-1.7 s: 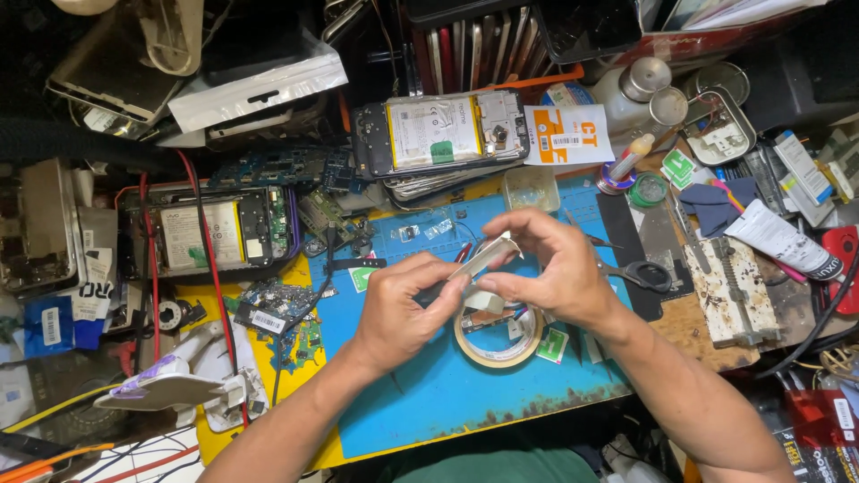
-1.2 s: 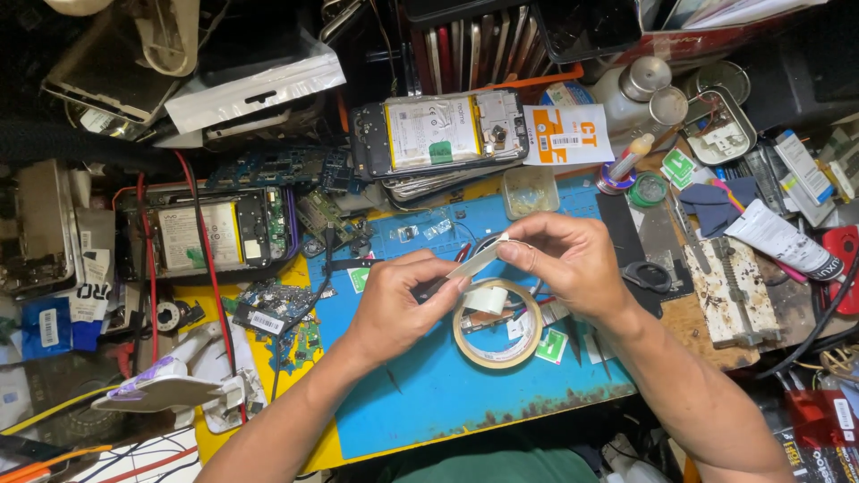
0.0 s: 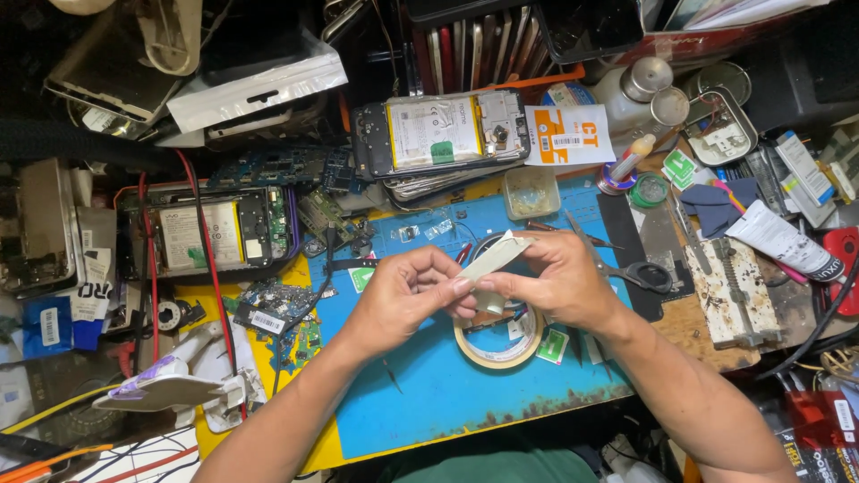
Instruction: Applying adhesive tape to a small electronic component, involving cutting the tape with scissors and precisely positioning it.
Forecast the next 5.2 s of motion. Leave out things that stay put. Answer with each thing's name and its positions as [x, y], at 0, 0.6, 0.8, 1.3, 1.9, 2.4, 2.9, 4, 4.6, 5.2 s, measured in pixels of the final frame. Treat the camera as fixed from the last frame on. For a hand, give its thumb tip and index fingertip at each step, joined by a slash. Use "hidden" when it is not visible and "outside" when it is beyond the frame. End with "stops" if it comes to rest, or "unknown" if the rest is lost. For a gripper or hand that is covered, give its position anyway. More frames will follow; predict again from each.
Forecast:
thin metal blade with taped handle: [478, 268] [466, 255] [474, 261] [476, 268] [463, 259] [436, 251] [426, 238] [447, 253] stops
short piece of masking tape: [490, 302] [490, 302] [490, 302] [490, 302] [490, 302] [490, 302] [484, 295] [475, 255] [461, 264] [463, 265]
left hand: [469, 287]/[470, 286] [462, 275]/[457, 272] [468, 282]/[466, 277] [465, 286]/[465, 286] [446, 268]/[445, 260] [438, 257]/[440, 262] [416, 242]/[424, 254] [443, 263]/[444, 245] [441, 257]/[444, 252] [441, 256]/[441, 255]
right hand: [480, 281]/[480, 266] [486, 267]/[492, 260] [479, 265]/[483, 264] [514, 245]/[505, 247] [511, 265]/[512, 255] [485, 281]/[488, 274] [499, 310]/[502, 298] [488, 287]/[489, 282] [477, 292]/[476, 286] [477, 293]/[475, 288]

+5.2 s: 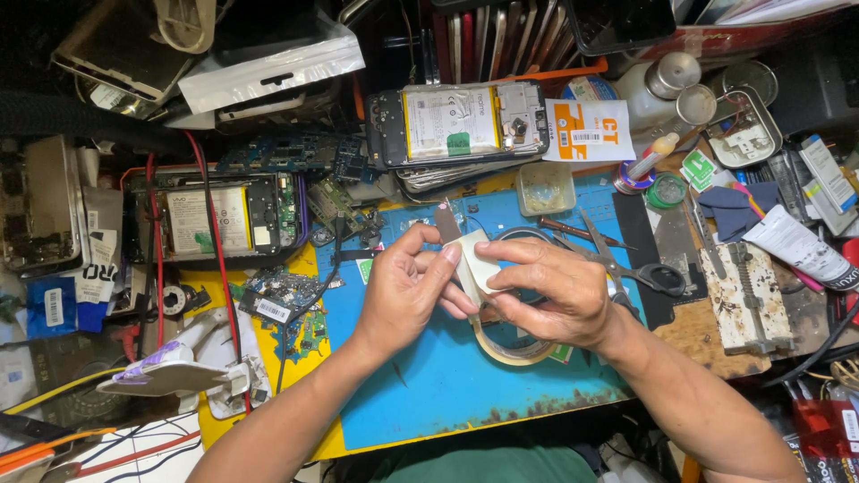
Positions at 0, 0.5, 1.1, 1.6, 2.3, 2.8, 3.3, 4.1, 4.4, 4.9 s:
thin metal blade with taped handle: [458, 251] [441, 253] [448, 257] [446, 251] [451, 253] [451, 253] [465, 272] [459, 266] [457, 262] [454, 257]
short piece of masking tape: [478, 262] [460, 255] [474, 260] [476, 254] [475, 256] [478, 256] [492, 275] [479, 273] [482, 269] [478, 260]
left hand: [454, 251]/[454, 250] [444, 247]/[445, 251] [447, 252]/[448, 264] [448, 253]/[450, 260] [446, 251]/[449, 257] [448, 254]/[453, 257] [481, 272]/[477, 274] [466, 275]/[459, 263] [466, 273]/[460, 222] [474, 268]/[472, 230]
right hand: [490, 291]/[489, 285] [478, 297]/[476, 266] [497, 285]/[492, 243] [514, 289]/[495, 207] [493, 281]/[494, 227] [491, 280]/[491, 221] [491, 284]/[492, 226] [490, 295]/[482, 245] [488, 291]/[486, 249] [492, 279]/[502, 257]

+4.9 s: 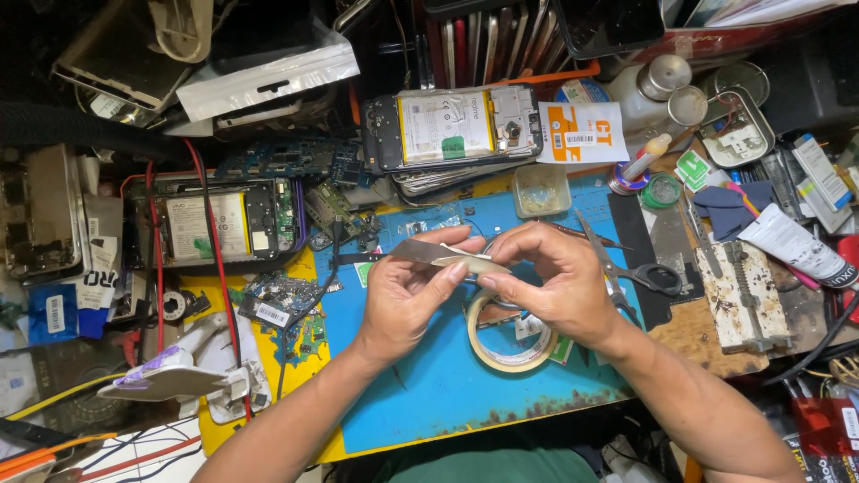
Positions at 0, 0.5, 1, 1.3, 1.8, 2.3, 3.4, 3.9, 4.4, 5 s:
thin metal blade with taped handle: [450, 259] [447, 262] [446, 249] [458, 250] [476, 282] [479, 283] [465, 260] [468, 260] [458, 258] [455, 269]
short piece of masking tape: [472, 262] [466, 263] [465, 254] [476, 260] [490, 297] [494, 299] [480, 275] [483, 261] [480, 262] [473, 271]
left hand: [468, 269]/[466, 232] [469, 268]/[467, 245] [438, 248]/[462, 233] [440, 253]/[456, 229] [476, 283]/[491, 247] [477, 279]/[496, 245] [451, 256]/[469, 240] [479, 286]/[479, 250] [466, 265]/[464, 246] [475, 272]/[471, 260]
right hand: [487, 280]/[496, 258] [492, 274]/[500, 262] [503, 266]/[498, 268] [515, 270]/[513, 247] [493, 282]/[490, 276] [497, 280]/[498, 282] [484, 289]/[490, 267] [497, 267]/[500, 267] [482, 283]/[493, 247] [481, 283]/[486, 282]

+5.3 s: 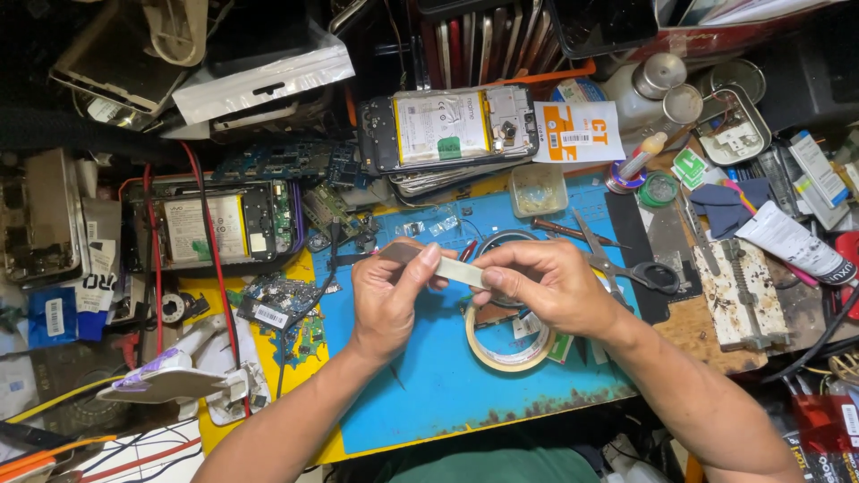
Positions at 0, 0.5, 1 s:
thin metal blade with taped handle: [438, 264] [448, 262] [456, 256]
short piece of masking tape: [460, 272] [462, 263] [472, 259]
left hand: [438, 250]/[448, 265] [453, 253]/[455, 260] [434, 247]/[409, 199]
right hand: [484, 277]/[468, 280] [473, 268]/[464, 260] [505, 256]/[497, 259]

